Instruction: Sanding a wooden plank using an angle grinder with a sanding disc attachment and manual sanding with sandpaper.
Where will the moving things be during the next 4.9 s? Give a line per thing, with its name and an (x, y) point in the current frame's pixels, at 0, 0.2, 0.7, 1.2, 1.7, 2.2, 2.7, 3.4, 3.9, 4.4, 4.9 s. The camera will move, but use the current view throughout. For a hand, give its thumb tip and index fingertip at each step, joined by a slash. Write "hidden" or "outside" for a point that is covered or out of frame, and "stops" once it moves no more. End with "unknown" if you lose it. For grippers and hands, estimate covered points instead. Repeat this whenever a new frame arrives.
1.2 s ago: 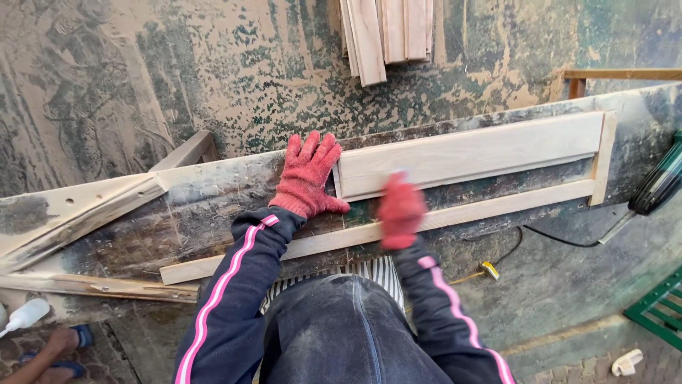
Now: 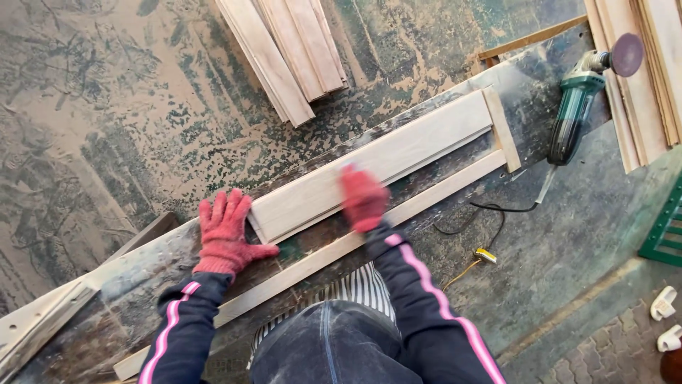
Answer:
small piece of sandpaper: (350, 172) (432, 129) (428, 144) (445, 126) (427, 124) (477, 99) (470, 108) (444, 123) (376, 146) (394, 122) (474, 105)
left hand: (280, 251)/(247, 196) (287, 246)/(250, 189) (318, 170)/(298, 150) (316, 167)/(296, 150) (313, 169)/(292, 152) (312, 170)/(291, 152) (310, 170)/(291, 151) (312, 168)/(292, 149) (314, 169)/(294, 150) (313, 170)/(293, 151) (304, 204)/(287, 189)
right hand: (344, 179)/(353, 187) (423, 139)/(433, 133) (421, 152)/(426, 146) (442, 133)/(441, 122) (413, 138)/(413, 128) (447, 120)/(465, 99) (445, 127)/(457, 106) (422, 140)/(444, 118) (364, 180)/(378, 143) (378, 153)/(390, 122) (450, 123)/(466, 104)

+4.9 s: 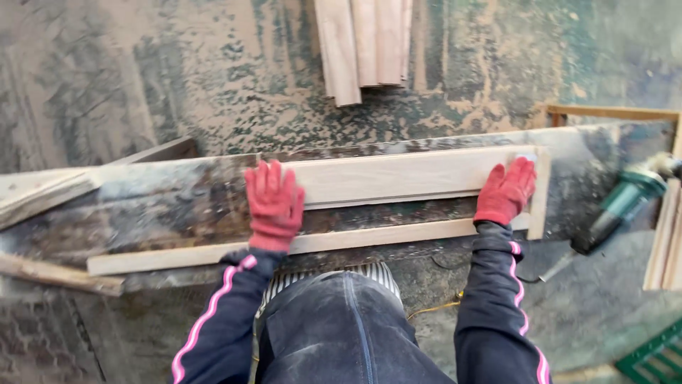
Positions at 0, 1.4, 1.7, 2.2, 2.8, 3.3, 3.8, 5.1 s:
small piece of sandpaper: (524, 160) (351, 163) (400, 178) (395, 180) (274, 201) (271, 190) (277, 186) (279, 196)
left hand: (304, 192)/(293, 170) (285, 226)/(277, 208) (280, 225)/(274, 207) (278, 225)/(272, 208) (279, 226)/(272, 212) (273, 225)/(271, 213) stops
right hand: (490, 168)/(516, 156) (335, 193)/(342, 169) (374, 201)/(383, 179) (374, 206)/(383, 185) (267, 230)/(272, 201) (270, 212)/(271, 188) (287, 211)/(287, 189) (277, 220)/(279, 200)

